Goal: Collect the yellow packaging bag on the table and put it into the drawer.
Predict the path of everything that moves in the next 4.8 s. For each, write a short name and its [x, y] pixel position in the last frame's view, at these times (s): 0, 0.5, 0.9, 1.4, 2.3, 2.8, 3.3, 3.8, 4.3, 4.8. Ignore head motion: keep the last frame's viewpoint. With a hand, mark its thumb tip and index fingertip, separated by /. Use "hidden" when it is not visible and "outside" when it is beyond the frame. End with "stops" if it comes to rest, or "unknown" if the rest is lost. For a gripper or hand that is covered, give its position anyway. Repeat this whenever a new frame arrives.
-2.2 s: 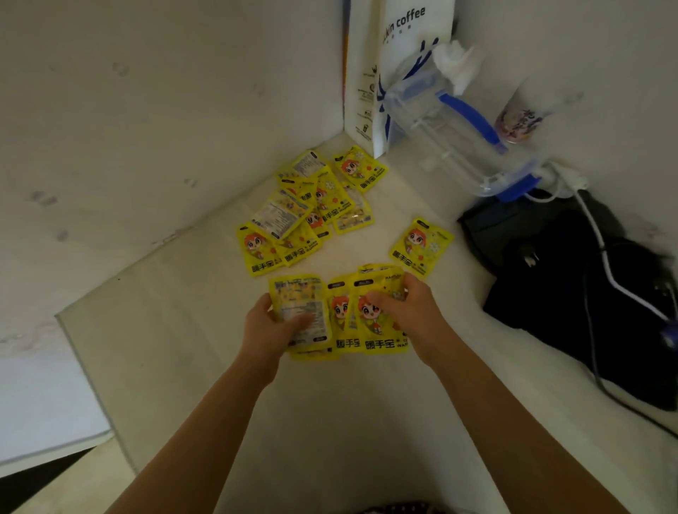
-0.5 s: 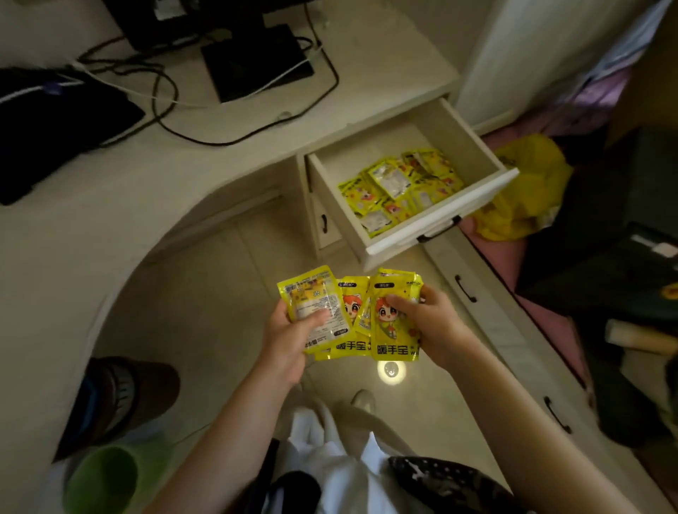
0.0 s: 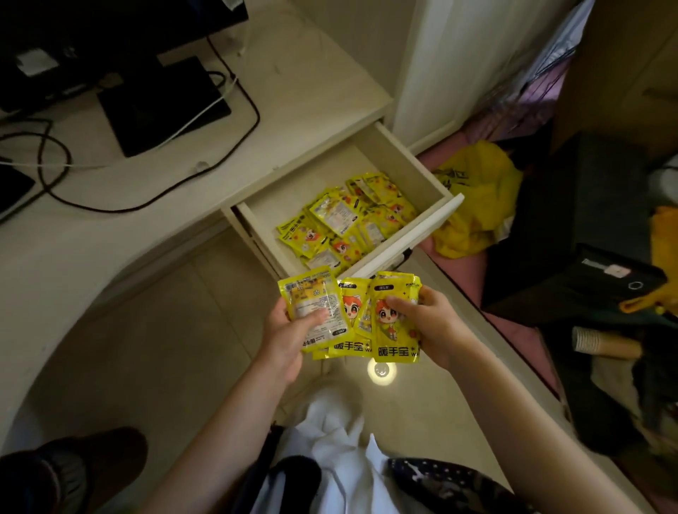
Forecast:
bunch of yellow packets: [352, 315] [361, 237] [376, 209] [354, 199] [334, 188] [327, 183] [327, 183] [327, 183] [327, 183] hidden
left hand: [330, 315]/[315, 296] [346, 225]/[330, 213] [371, 191]/[340, 196] [352, 179]/[323, 194] [316, 196]/[299, 197] [330, 217]/[321, 215] [325, 301]/[311, 295] [261, 478]/[248, 473] outside outside
right hand: [385, 300]/[388, 294] [392, 204]/[395, 205] [404, 168]/[402, 170] [369, 165]/[373, 171] [368, 168]/[370, 172] [379, 175]/[372, 169] [345, 246]/[329, 241] [267, 392]/[250, 386] [110, 503]/[91, 492] outside

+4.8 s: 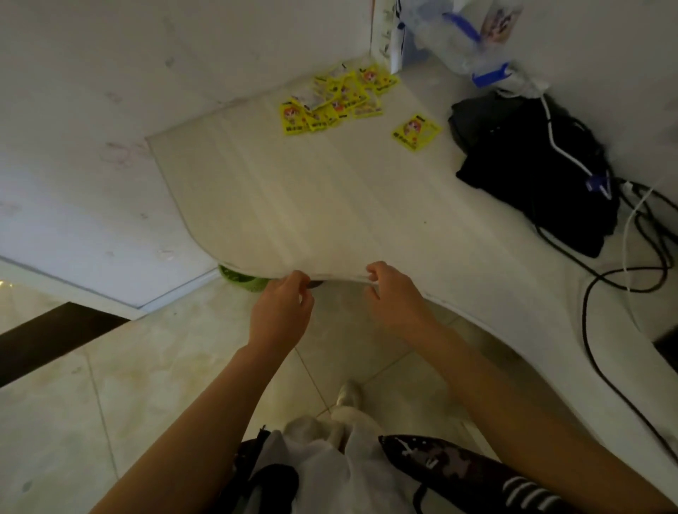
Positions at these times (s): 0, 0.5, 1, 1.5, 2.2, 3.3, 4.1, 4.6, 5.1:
yellow packet: [416, 132] [416, 132] [416, 132] [416, 129] [403, 132] [355, 94] [366, 90] [371, 105] [367, 101]
small stack of yellow packets: [314, 105] [314, 105] [314, 105] [318, 105] [304, 125] [322, 115] [311, 111] [291, 139] [294, 135]
left hand: [306, 286]/[306, 279] [310, 192]/[311, 187] [307, 132]/[308, 130] [316, 101]/[313, 87] [295, 110]/[291, 100] [324, 95]/[319, 91] [317, 88]/[312, 89] [295, 119]/[284, 114] [296, 115]/[282, 109]
right hand: [367, 282]/[368, 265] [375, 183]/[377, 175] [388, 144]/[394, 142] [408, 125]/[435, 130] [394, 131]/[415, 112] [357, 88]/[362, 85] [363, 81]/[371, 83] [367, 97]/[372, 102] [362, 93]/[368, 100]

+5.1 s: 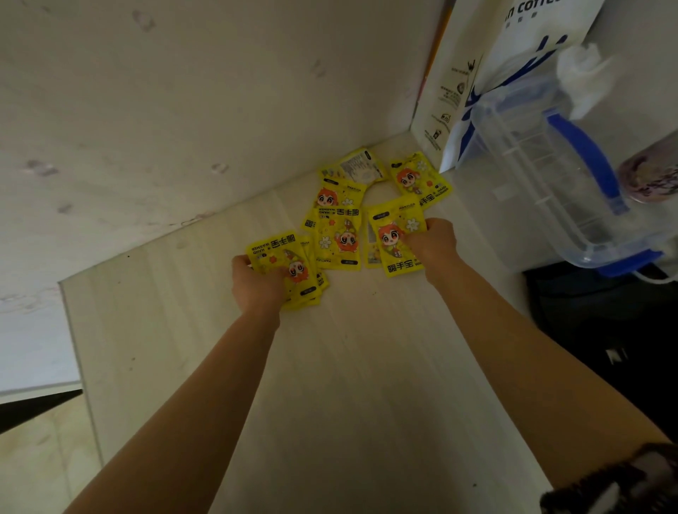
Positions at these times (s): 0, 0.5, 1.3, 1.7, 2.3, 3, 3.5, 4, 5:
yellow packet: [398, 235] [399, 244] [409, 436] outside outside outside outside outside outside
small stack of yellow packets: [284, 269] [285, 273] [313, 422] outside outside outside outside outside outside
left hand: [284, 267]/[263, 257] [286, 274]/[264, 262] [311, 432]/[302, 403] outside/[314, 506] outside outside outside outside outside
right hand: [393, 227]/[401, 234] [402, 242]/[407, 236] [408, 465]/[417, 444] outside outside outside outside outside outside

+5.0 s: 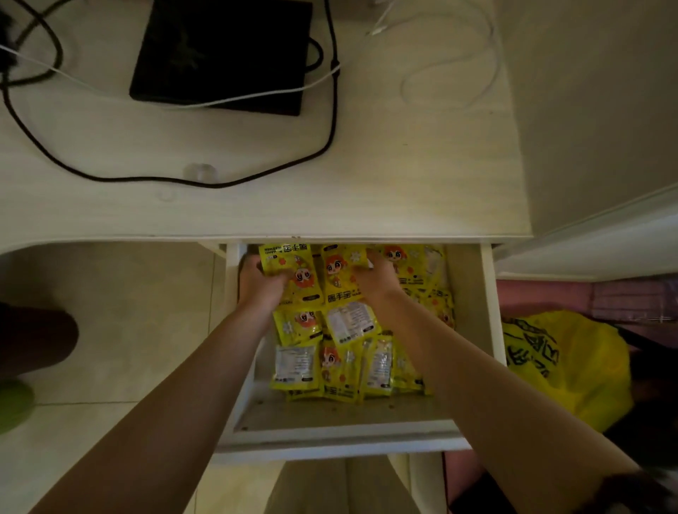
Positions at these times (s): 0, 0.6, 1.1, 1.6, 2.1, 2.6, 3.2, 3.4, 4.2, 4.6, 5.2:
yellow packet: [345, 271] [332, 252] [332, 252] [332, 252] [332, 252] hidden hidden hidden hidden hidden hidden
left hand: [294, 271]/[281, 265] [285, 318]/[274, 291] [259, 446]/[255, 420] outside outside outside outside outside outside outside outside
right hand: [360, 269]/[369, 247] [391, 309]/[390, 297] [364, 394]/[356, 364] outside/[150, 495] outside outside outside outside outside outside outside

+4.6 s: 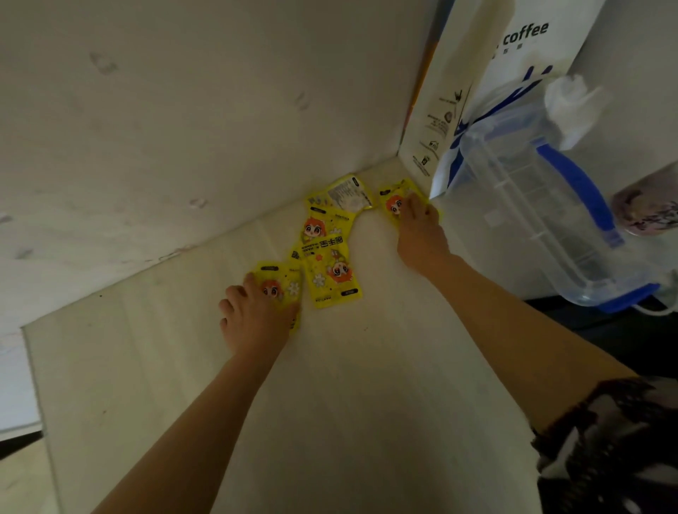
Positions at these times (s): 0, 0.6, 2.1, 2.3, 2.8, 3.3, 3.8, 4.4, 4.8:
yellow packet: [278, 294] [254, 318] [308, 229] [287, 242] [277, 232] [275, 230] [274, 312] [270, 485] outside
yellow packet: [405, 205] [411, 273] [339, 310] [368, 296] [358, 221] [355, 203] [382, 289] [385, 491] outside
left hand: [298, 301]/[250, 275] [273, 329]/[241, 303] [313, 237]/[295, 222] [292, 246]/[275, 233] [275, 236]/[269, 227] [276, 236]/[264, 222] [272, 310]/[263, 306] [281, 491]/[270, 484] outside
right hand: [407, 233]/[407, 201] [403, 282]/[429, 242] [338, 300]/[349, 290] [365, 285]/[379, 274] [351, 218]/[357, 217] [349, 196]/[358, 206] [379, 281]/[380, 279] [378, 488]/[384, 459] outside

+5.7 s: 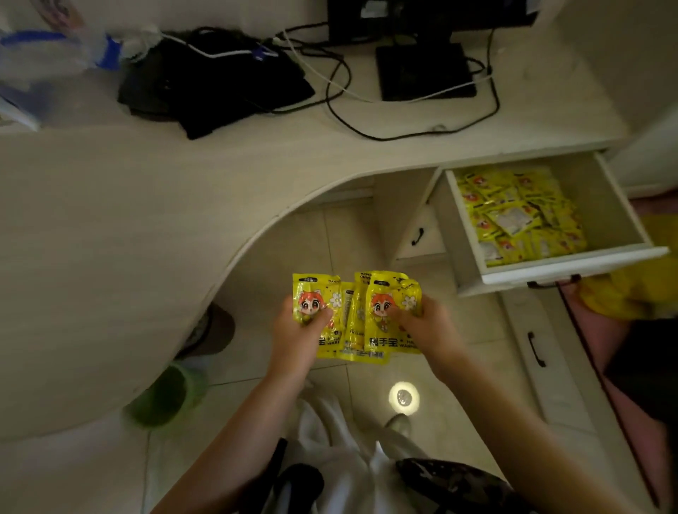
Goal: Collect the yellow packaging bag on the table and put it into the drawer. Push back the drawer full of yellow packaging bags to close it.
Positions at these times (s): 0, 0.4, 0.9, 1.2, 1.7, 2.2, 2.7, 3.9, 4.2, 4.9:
yellow packet: [316, 308] [440, 327] [495, 270] [514, 239] [517, 224] [486, 222] [484, 230] [478, 222] stops
yellow packet: [393, 312] [520, 346] [569, 294] [579, 260] [576, 227] [530, 220] [541, 221] [538, 210] stops
white wooden drawer: [540, 217] [540, 217] [540, 217] [540, 217] [540, 217] [540, 217] [540, 217] [540, 217] [540, 214] [529, 203]
left hand: [330, 306]/[318, 297] [476, 333]/[467, 323] [544, 263]/[513, 246] [573, 220]/[526, 218] [560, 199]/[525, 199] [516, 200]/[481, 203] [497, 215]/[483, 214] [524, 279]/[521, 284] [523, 269]/[511, 274] [515, 252]/[514, 254]
right hand: [387, 308]/[387, 303] [543, 345]/[550, 347] [602, 280]/[601, 280] [612, 237]/[609, 239] [609, 203]/[603, 205] [552, 199]/[544, 200] [560, 191]/[554, 197] [636, 265]/[626, 269] [632, 252]/[623, 259] [618, 237]/[607, 242]

